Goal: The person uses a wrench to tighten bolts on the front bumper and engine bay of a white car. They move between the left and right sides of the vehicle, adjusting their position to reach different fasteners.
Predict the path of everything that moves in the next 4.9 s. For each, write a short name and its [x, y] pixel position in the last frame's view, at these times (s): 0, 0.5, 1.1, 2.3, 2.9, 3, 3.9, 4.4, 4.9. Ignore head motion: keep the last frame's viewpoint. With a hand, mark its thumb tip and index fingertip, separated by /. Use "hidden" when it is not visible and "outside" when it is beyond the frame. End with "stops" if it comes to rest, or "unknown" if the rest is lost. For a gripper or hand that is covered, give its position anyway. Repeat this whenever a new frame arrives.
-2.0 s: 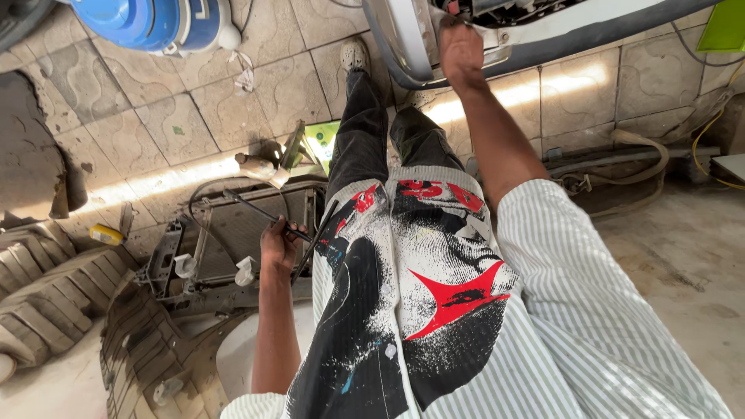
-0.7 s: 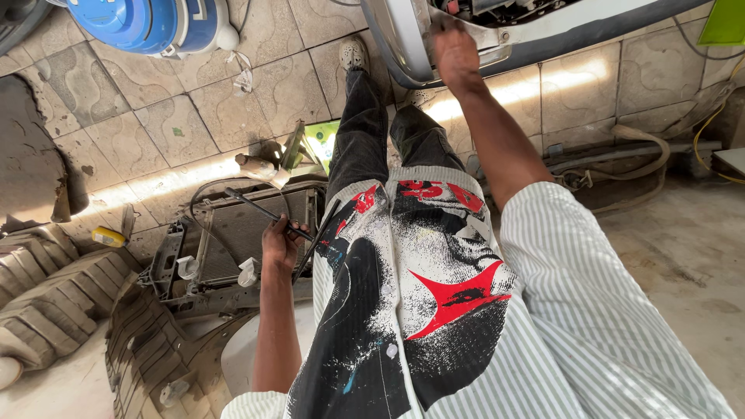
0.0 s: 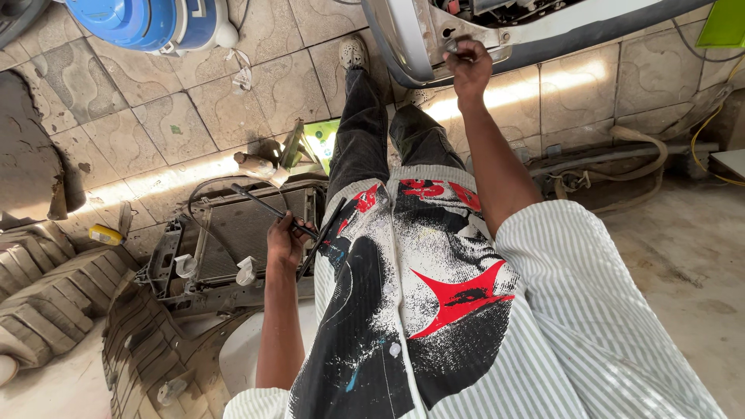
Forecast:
steel T-handle socket wrench: [286, 219] [285, 222] [289, 223] [293, 222] [294, 221] [294, 222] [297, 221] [304, 225] [308, 226]
left hand: [286, 213]/[291, 216] [285, 217]/[290, 220] [289, 216]/[293, 220] [292, 217]/[297, 220] [293, 216]/[299, 218] [294, 216]/[299, 219] [298, 217]/[302, 217] [304, 219]/[309, 222] [307, 221]/[312, 224]
right hand: [443, 40]/[451, 25] [439, 28]/[442, 17] [442, 36]/[452, 24] [441, 23]/[457, 30] [444, 16]/[449, 37] [447, 16]/[454, 38] [443, 20]/[454, 34] [444, 33]/[464, 40] [445, 26]/[467, 32]

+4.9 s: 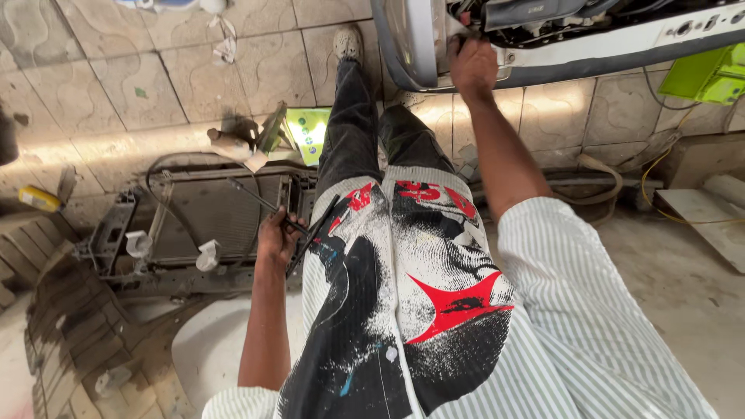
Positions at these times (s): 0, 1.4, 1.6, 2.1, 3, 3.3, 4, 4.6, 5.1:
steel T-handle socket wrench: [279, 213] [290, 216] [292, 213] [283, 215] [357, 142] [395, 127] [460, 158] [662, 155] [687, 227]
small metal bolt: hidden hidden hidden hidden hidden [516, 117] [513, 209] [565, 262] hidden
left hand: [280, 207]/[284, 211] [289, 207]/[293, 208] [291, 206]/[294, 205] [282, 206]/[286, 208] [350, 115]/[356, 109] [403, 91]/[422, 102] [487, 162]/[451, 161] [663, 140]/[688, 155] [679, 231]/[691, 238]
right hand: [445, 32]/[465, 42] [463, 13]/[458, 27] [449, 42]/[468, 42] [445, 39]/[461, 48] [484, 130]/[482, 135] [525, 111]/[522, 108] [516, 209]/[509, 204] [580, 263]/[579, 259] [635, 205]/[628, 204]

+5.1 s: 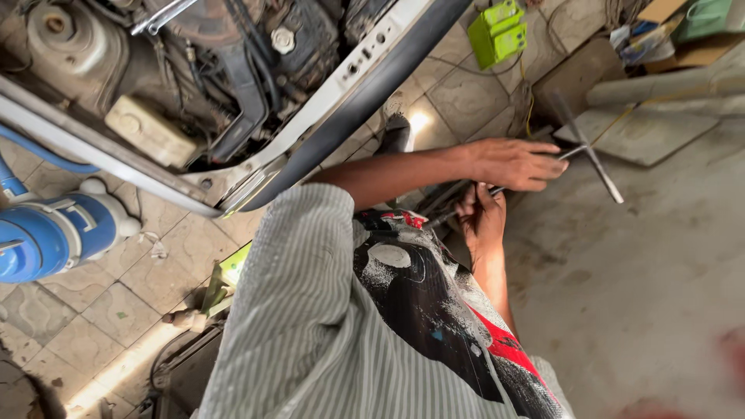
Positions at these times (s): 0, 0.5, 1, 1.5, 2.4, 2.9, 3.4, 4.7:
steel T-handle socket wrench: [536, 170] [525, 202] [572, 70] [488, 23] [407, 207] [458, 220] [458, 214] [436, 192]
black T-handle socket wrench: [175, 9] [175, 9] [175, 9] [175, 9] [175, 9] [175, 9] outside outside
left hand: [531, 178]/[541, 178] [392, 112]/[388, 111] [416, 114]/[411, 109] [447, 124]/[438, 120] [387, 189]/[399, 182] [437, 206]/[442, 196] [440, 200]/[446, 189] [432, 181]/[432, 182]
right hand: [486, 180]/[481, 183] [514, 199]/[517, 209] [565, 91]/[575, 99] [500, 33]/[503, 31] [326, 16]/[325, 19] outside outside [331, 55]/[333, 61]

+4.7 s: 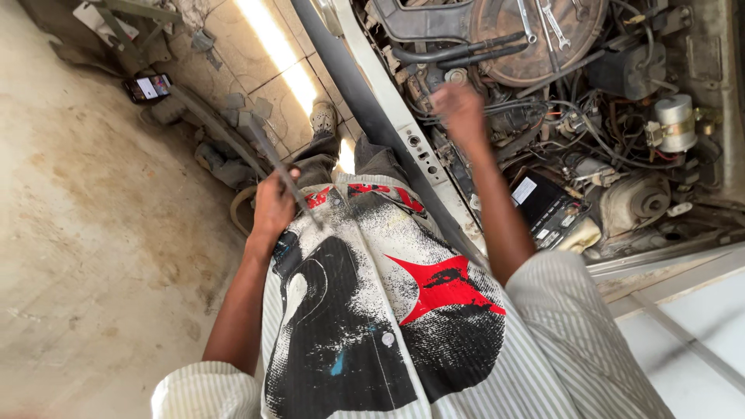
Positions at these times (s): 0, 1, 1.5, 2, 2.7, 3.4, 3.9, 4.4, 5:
steel T-handle socket wrench: [285, 177] [353, 139] [448, 94] [559, 41] [551, 40] [551, 40] [551, 40] [551, 40] hidden
black T-handle socket wrench: [546, 29] [546, 29] [546, 29] [546, 29] [546, 29] [546, 29] hidden hidden [440, 155]
left hand: [297, 173]/[296, 170] [381, 156]/[380, 150] [293, 169]/[291, 151] [216, 238]/[214, 233] [230, 236]/[225, 229] [240, 242]/[237, 236] [245, 245]/[242, 239] [248, 243]/[246, 236] [277, 188]/[275, 180]
right hand: [442, 90]/[437, 89] [396, 161]/[396, 151] [485, 103]/[489, 101] [571, 52]/[581, 42] [576, 42]/[587, 36] unknown

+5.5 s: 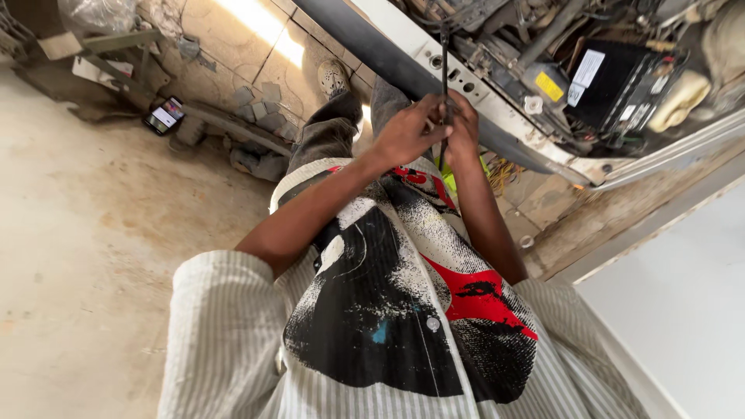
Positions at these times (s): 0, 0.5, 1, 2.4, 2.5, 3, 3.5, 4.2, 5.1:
black T-handle socket wrench: [445, 87] [446, 100] [452, 126] [469, 118] [468, 115] [461, 98] [442, 107] [443, 102] [450, 102]
left hand: [448, 130]/[438, 112] [448, 132]/[427, 132] [458, 157]/[441, 153] [456, 124]/[443, 110] [455, 125]/[439, 109] [432, 70]/[441, 84] [455, 60]/[459, 105] [456, 103]/[455, 102] [459, 109]/[456, 108]
right hand: [445, 101]/[444, 86] [443, 124]/[432, 117] [450, 144]/[436, 149] [488, 151]/[525, 158] [479, 146]/[504, 147] [463, 130]/[468, 107] [434, 131]/[479, 132] [424, 133]/[446, 116] [429, 144]/[479, 143]

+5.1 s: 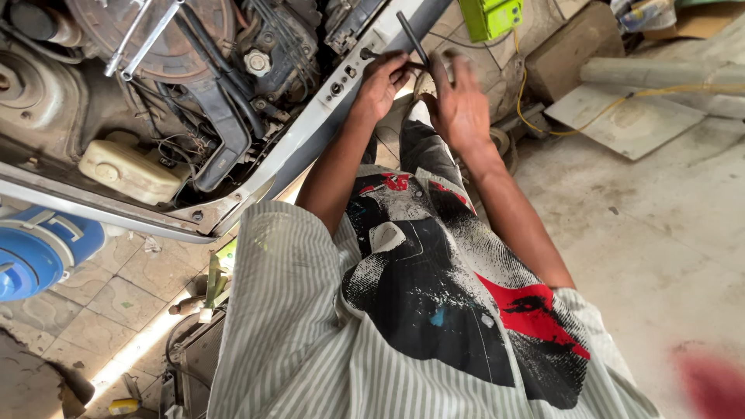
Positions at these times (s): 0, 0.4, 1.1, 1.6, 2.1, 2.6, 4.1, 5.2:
right hand: [437, 94]/[443, 43] [432, 87]/[448, 55] [438, 91]/[423, 55] [430, 91]/[412, 65] [450, 91]/[420, 63] [436, 80]/[421, 52] [444, 96]/[411, 78] [449, 94]/[418, 72]

